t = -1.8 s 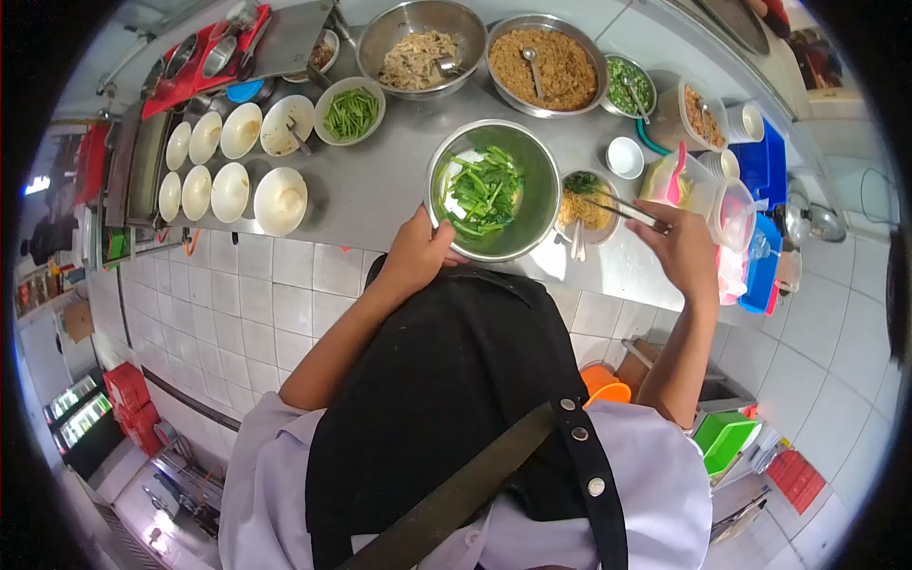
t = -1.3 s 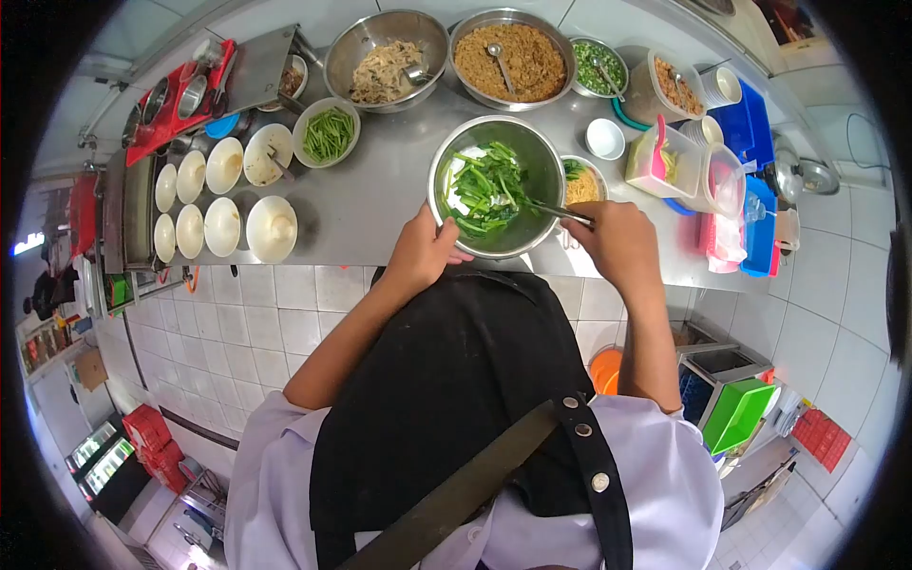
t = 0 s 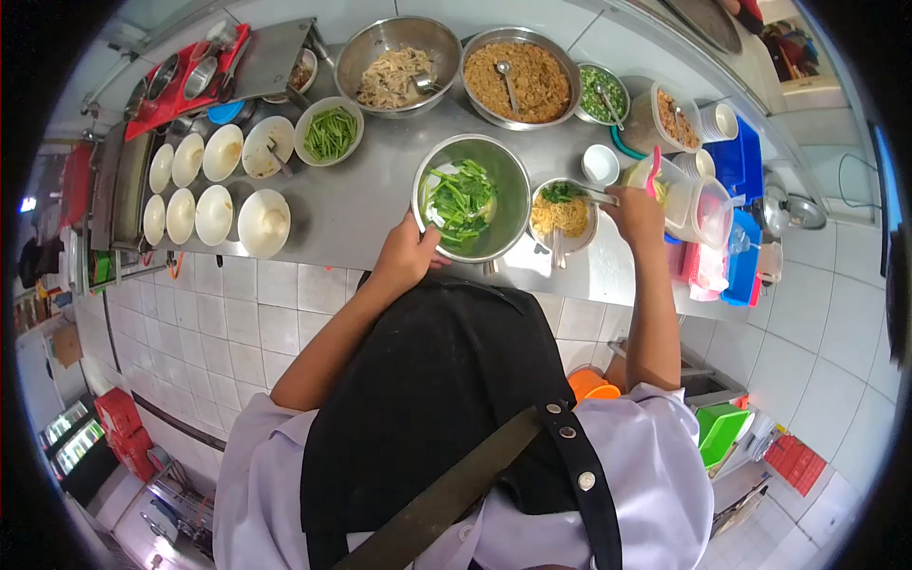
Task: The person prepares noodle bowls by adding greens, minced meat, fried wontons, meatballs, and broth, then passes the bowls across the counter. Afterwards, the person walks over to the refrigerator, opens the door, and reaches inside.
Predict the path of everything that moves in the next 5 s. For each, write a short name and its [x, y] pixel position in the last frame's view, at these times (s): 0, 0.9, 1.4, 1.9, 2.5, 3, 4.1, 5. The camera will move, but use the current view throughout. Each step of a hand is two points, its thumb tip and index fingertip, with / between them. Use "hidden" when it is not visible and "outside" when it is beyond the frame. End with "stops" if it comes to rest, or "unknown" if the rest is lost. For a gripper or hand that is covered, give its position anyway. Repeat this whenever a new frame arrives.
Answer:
steel bowl of leafy greens: [472, 198] [470, 201] [468, 204] [472, 206] [468, 208] [433, 172] [259, 49] [259, 49]
metal tongs: [591, 194] [598, 204] [594, 205] [578, 202] [585, 201] [455, 194] [275, 40] [275, 40]
long metal minced-meat spoon: [507, 81] [507, 81] [507, 81] [507, 81] [507, 81] [507, 81] [518, 65] [509, 88]
left hand: [436, 225]/[433, 215] [434, 232]/[433, 215] [432, 232]/[432, 220] [435, 234]/[434, 225] [432, 239]/[430, 228] [397, 217]/[401, 203] [364, 164]/[373, 160] [433, 195]/[430, 188]
right hand: [607, 207]/[612, 195] [601, 214]/[607, 206] [600, 213]/[607, 205] [588, 211]/[595, 202] [593, 208]/[603, 201] [454, 221]/[455, 182] [514, 72]/[524, 70] [511, 94]/[509, 97]

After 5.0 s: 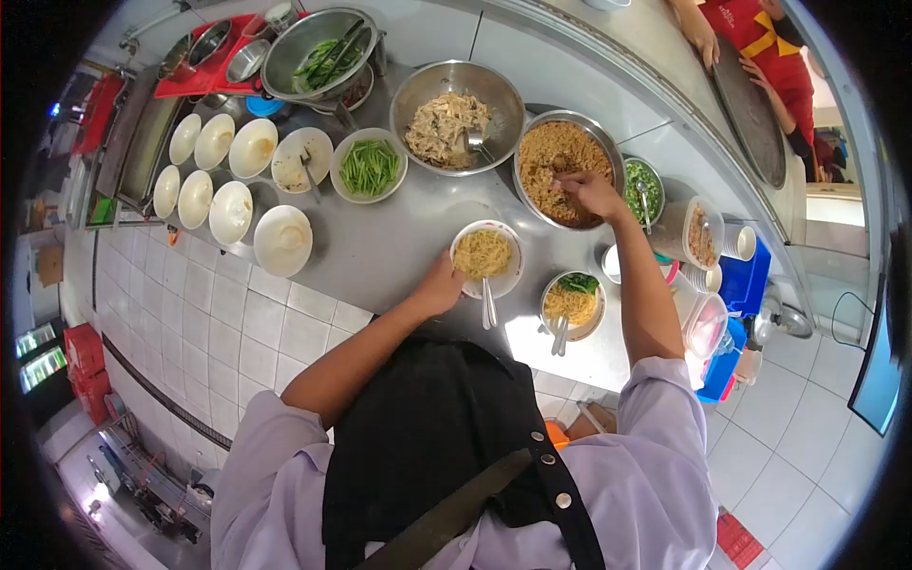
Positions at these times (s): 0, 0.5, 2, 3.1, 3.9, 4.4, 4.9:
white bowl of noodles without leafy greens: [486, 258] [514, 261] [496, 278] stops
long metal minced-meat spoon: [560, 172] [533, 228] [553, 162] [586, 307] [548, 174] [552, 199] [567, 199]
left hand: [462, 268]/[460, 256] [483, 264]/[495, 246] [468, 285]/[473, 272] [466, 282]/[469, 268] [518, 219]/[507, 196] [530, 212]/[520, 203] [517, 229]/[518, 208]
right hand: [562, 184]/[558, 184] [558, 252]/[548, 239] [552, 172]/[545, 175] [592, 338]/[599, 315] [565, 193]/[558, 184] [563, 206]/[555, 202] [581, 208]/[567, 204]

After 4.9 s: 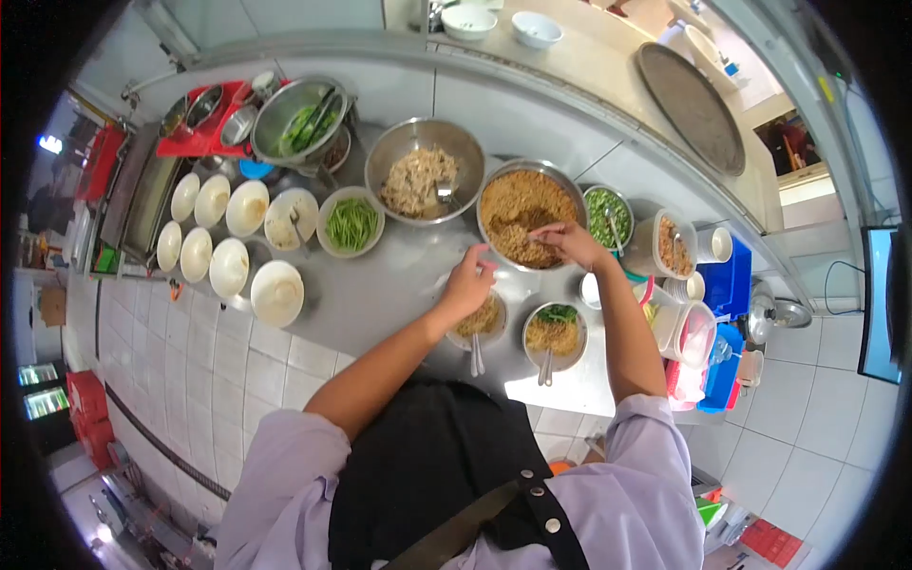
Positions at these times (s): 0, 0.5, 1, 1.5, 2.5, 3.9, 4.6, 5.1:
white bowl of noodles without leafy greens: [477, 318] [477, 318] [477, 318] [472, 313] [481, 313] [493, 310] stops
long metal minced-meat spoon: [536, 235] [579, 273] [571, 334] [546, 273] [528, 225] stops
small metal scallion spoon: [614, 229] [614, 229] [614, 229] [614, 229] hidden [545, 301] [598, 217] [610, 278]
left hand: [487, 267]/[486, 248] [444, 291]/[446, 278] [445, 303]/[446, 292] [440, 311]/[441, 305] [454, 308]/[457, 311] [467, 300]/[471, 302] stops
right hand: [544, 240]/[532, 238] [600, 292]/[589, 284] [581, 364]/[584, 345] [570, 310]/[567, 293] [604, 223]/[600, 223] [547, 325]/[546, 309] [599, 219]/[593, 211] [621, 297]/[611, 287]

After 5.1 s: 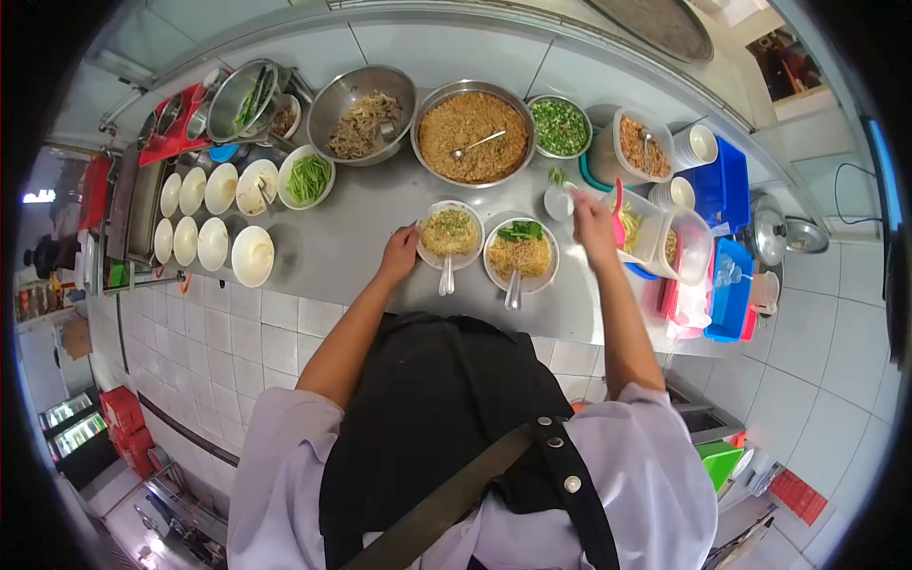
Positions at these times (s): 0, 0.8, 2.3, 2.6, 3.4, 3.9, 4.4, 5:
small metal scallion spoon: [566, 184] [590, 128] hidden hidden hidden hidden hidden hidden
metal fried-topping spoon: [646, 144] [646, 144] [649, 144] [641, 147] [585, 166] [638, 144] [646, 148] [593, 202]
right hand: [578, 201]/[568, 193] [603, 145]/[603, 137] [654, 139]/[650, 146] [644, 147]/[636, 149] [600, 189]/[594, 175] [639, 142]/[643, 140] [646, 138]/[644, 143] [611, 216]/[601, 212]

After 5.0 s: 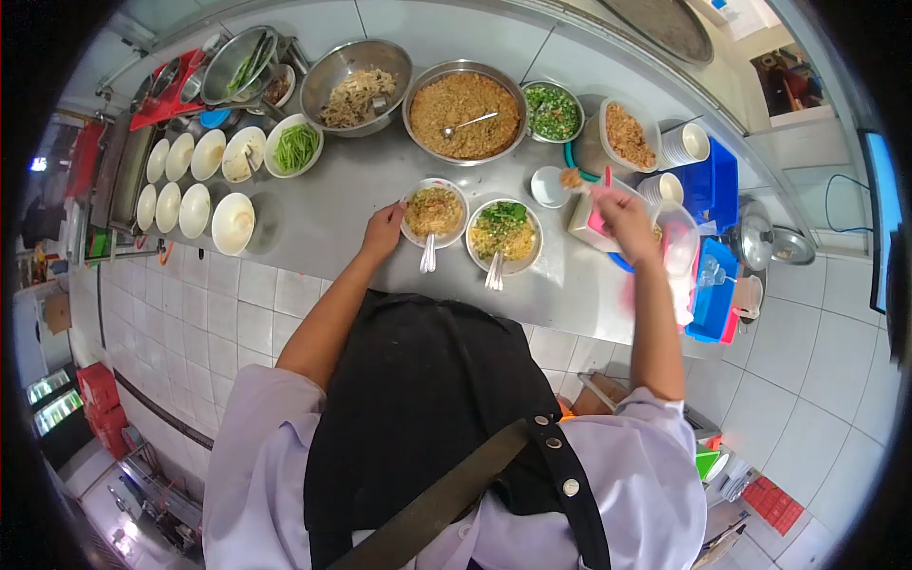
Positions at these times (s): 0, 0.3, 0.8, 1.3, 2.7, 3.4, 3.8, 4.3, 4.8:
metal tongs: [252, 61] [252, 61] hidden hidden [249, 62] [288, 286] [341, 407] [344, 391] [341, 387]
metal fried-topping spoon: [581, 184] [526, 228] hidden hidden hidden hidden hidden hidden hidden
clear plastic tub of fried wontons: hidden hidden hidden hidden [319, 383] [314, 383] [314, 398] [340, 400] [348, 410]
left hand: [402, 203]/[404, 207] [399, 204]/[401, 203] [366, 307]/[369, 315] [391, 278]/[379, 279] [326, 435]/[315, 426] [325, 435]/[315, 427] [321, 441]/[317, 429] [336, 439]/[332, 425] [344, 445]/[334, 431]
right hand: [599, 199]/[589, 195] [537, 253]/[531, 236] [626, 143]/[631, 125] [428, 391]/[434, 398] [235, 75]/[237, 67] [196, 98]/[198, 89] [322, 428]/[331, 419] [346, 421]/[351, 420] [325, 408]/[334, 410]

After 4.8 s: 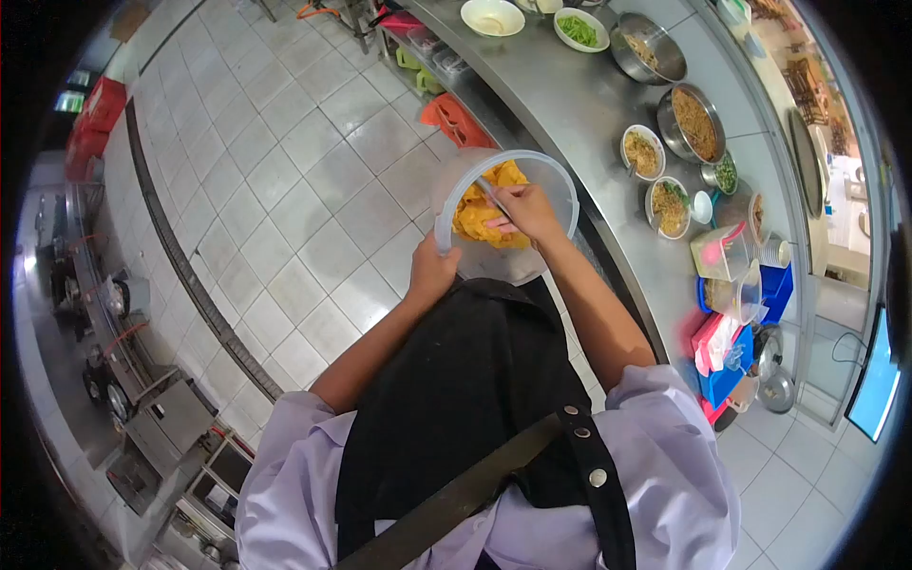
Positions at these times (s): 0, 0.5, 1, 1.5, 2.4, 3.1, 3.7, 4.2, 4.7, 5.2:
metal tongs: [493, 197] [503, 204] [632, 188] [663, 181] [520, 183] [520, 185] [504, 203] [553, 204] [695, 226] [698, 250]
portion of fried wontons: hidden hidden [625, 160] [643, 150] stops
portion of fried wontons: hidden hidden hidden hidden hidden hidden [491, 210] [523, 190] [688, 202] [673, 205]
right hand: [494, 189]/[491, 202] [516, 214]/[509, 220] [636, 208]/[625, 205] [669, 187]/[663, 196] [540, 190]/[542, 184] [531, 190]/[533, 189] [523, 211]/[523, 207] [575, 215]/[576, 212] [702, 240]/[699, 245] [708, 250]/[710, 259]

